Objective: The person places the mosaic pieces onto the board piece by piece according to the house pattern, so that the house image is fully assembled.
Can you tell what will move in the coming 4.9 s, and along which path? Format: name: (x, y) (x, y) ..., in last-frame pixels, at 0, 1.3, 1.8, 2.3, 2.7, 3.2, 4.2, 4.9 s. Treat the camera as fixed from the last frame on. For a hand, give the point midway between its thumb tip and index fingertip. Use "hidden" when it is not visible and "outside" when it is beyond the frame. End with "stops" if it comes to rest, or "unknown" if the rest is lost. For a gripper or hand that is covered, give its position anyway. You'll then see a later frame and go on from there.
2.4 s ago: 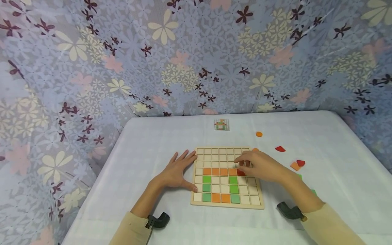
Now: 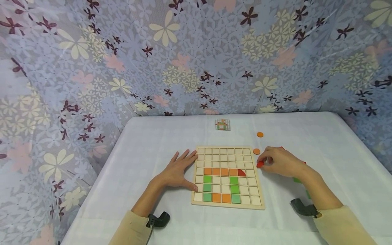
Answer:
red quarter-circle piece: (260, 165) (236, 167) (228, 170) (223, 170) (217, 170) (210, 171) (201, 172) (200, 171)
right hand: (264, 165) (240, 169) (232, 171) (226, 170) (220, 170) (213, 171) (206, 172) (205, 170)

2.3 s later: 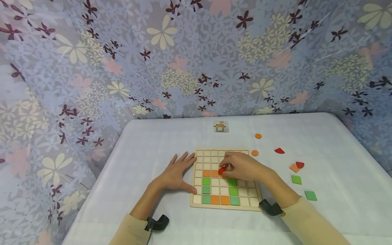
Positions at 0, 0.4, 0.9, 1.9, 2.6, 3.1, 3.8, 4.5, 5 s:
red quarter-circle piece: (222, 171) (215, 171) (209, 172) (200, 173) stops
right hand: (225, 171) (219, 171) (212, 172) (204, 174) (204, 172) (209, 169) (229, 163) (249, 167) (263, 170)

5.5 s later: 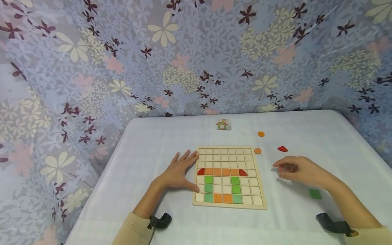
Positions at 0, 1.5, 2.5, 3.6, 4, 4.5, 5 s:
lime green square piece: hidden (299, 177) (287, 173) (276, 171) (272, 170) (266, 167) (262, 167)
right hand: (279, 170) (300, 175) (288, 172) (278, 171) (274, 170) (268, 168) (264, 167)

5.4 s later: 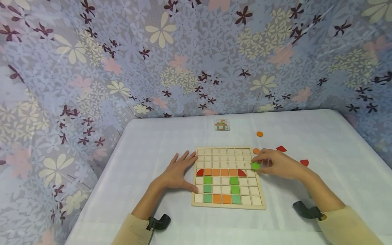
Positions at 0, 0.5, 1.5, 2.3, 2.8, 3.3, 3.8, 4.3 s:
lime green square piece: (255, 166) (251, 166) (241, 164) (231, 164) (223, 165) (218, 165) stops
right hand: (258, 167) (252, 167) (243, 163) (233, 165) (226, 167) (220, 165) (220, 164) (228, 164)

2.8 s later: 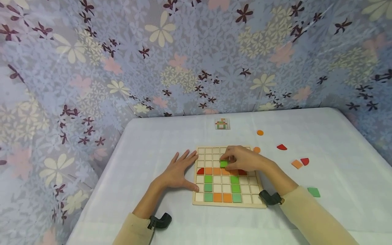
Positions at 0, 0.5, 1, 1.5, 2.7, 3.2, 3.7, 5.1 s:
teal green square piece: (314, 192) (314, 192) (314, 192) (314, 192) (314, 192) (314, 192) (314, 192) (308, 186)
right hand: (227, 166) (221, 164) (220, 163) (229, 163) (264, 167) (277, 169) (286, 173) (306, 182)

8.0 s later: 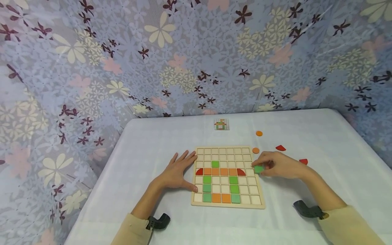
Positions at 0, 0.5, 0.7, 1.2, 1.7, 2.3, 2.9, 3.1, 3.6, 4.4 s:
teal green square piece: (259, 169) (249, 166) (246, 166) (239, 162) (230, 161) (223, 164) stops
right hand: (259, 170) (250, 167) (247, 166) (240, 162) (232, 161) (225, 163) (228, 162) (232, 159) (245, 159) (267, 162)

